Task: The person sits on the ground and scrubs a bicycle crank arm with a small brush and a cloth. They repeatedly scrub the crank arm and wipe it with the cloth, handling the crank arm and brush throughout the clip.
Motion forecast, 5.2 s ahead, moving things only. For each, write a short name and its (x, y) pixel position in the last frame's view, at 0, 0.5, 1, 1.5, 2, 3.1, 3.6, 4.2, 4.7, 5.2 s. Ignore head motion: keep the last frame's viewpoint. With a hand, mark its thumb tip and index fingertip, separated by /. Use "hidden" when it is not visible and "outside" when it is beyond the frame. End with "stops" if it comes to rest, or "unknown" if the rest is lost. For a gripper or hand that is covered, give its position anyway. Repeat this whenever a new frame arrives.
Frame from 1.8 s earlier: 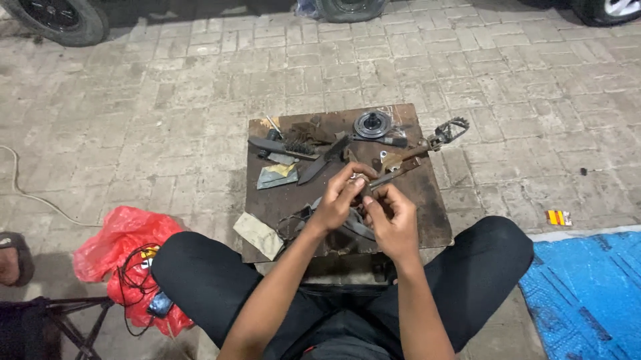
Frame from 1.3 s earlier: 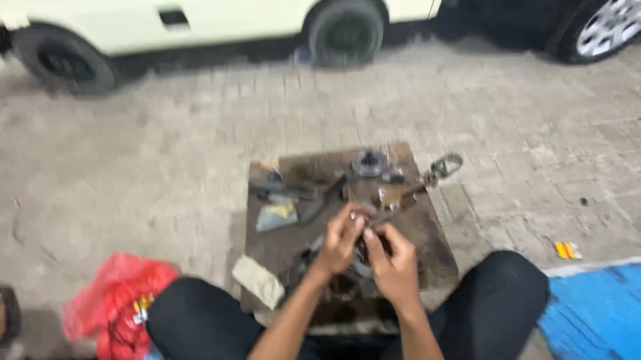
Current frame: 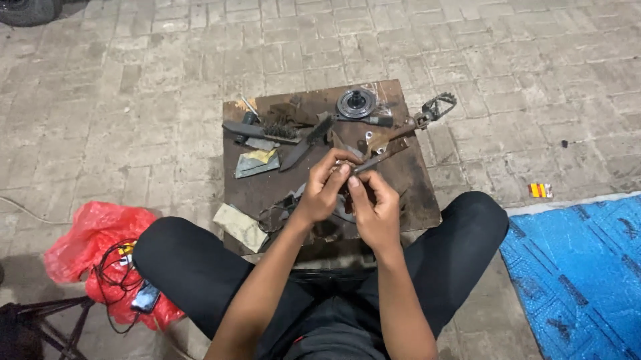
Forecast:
left hand: (345, 162)/(360, 159) (343, 168)/(358, 166) (347, 168)/(359, 161) (349, 173)/(359, 159) (345, 146)/(376, 149) (333, 149)/(339, 186) (337, 154)/(342, 186) stops

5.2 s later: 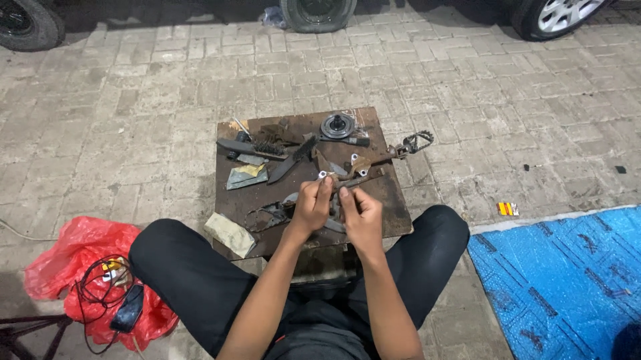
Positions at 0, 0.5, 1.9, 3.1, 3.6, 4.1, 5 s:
small gray scrubbing cloth: (343, 185) (352, 183) (353, 179) (342, 183) (348, 179) (355, 176) (342, 181)
right hand: (343, 188)/(339, 212) (350, 185)/(345, 208) (354, 181)/(345, 206) (342, 185)/(337, 209) (347, 180)/(341, 204) (355, 177)/(350, 202) (340, 184)/(336, 204)

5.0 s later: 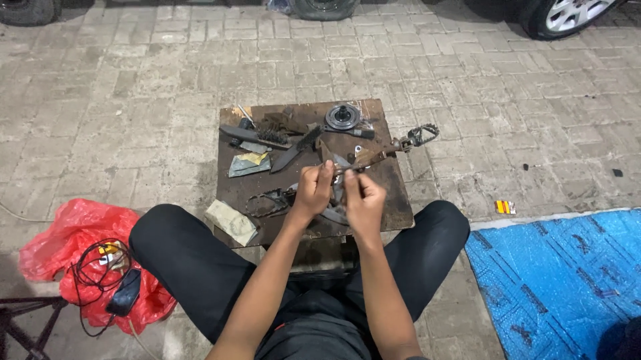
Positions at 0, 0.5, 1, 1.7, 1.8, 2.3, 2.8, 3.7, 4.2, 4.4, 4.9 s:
right hand: (347, 172)/(341, 192) (360, 164)/(349, 184) (352, 165)/(344, 189) (346, 170)/(341, 193) (343, 170)/(340, 192) (337, 171)/(336, 197) (344, 171)/(336, 196) (341, 171)/(339, 196) (338, 171)/(334, 198) (350, 166)/(343, 191) (350, 164)/(344, 190)

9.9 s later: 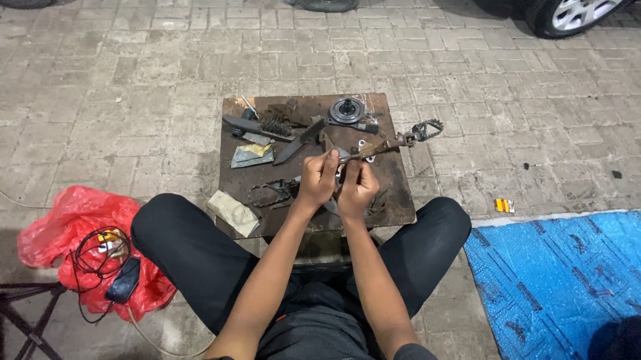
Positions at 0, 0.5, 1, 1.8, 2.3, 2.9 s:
small gray scrubbing cloth: (354, 160) (353, 159) (351, 160) (349, 162) (361, 153) (365, 151)

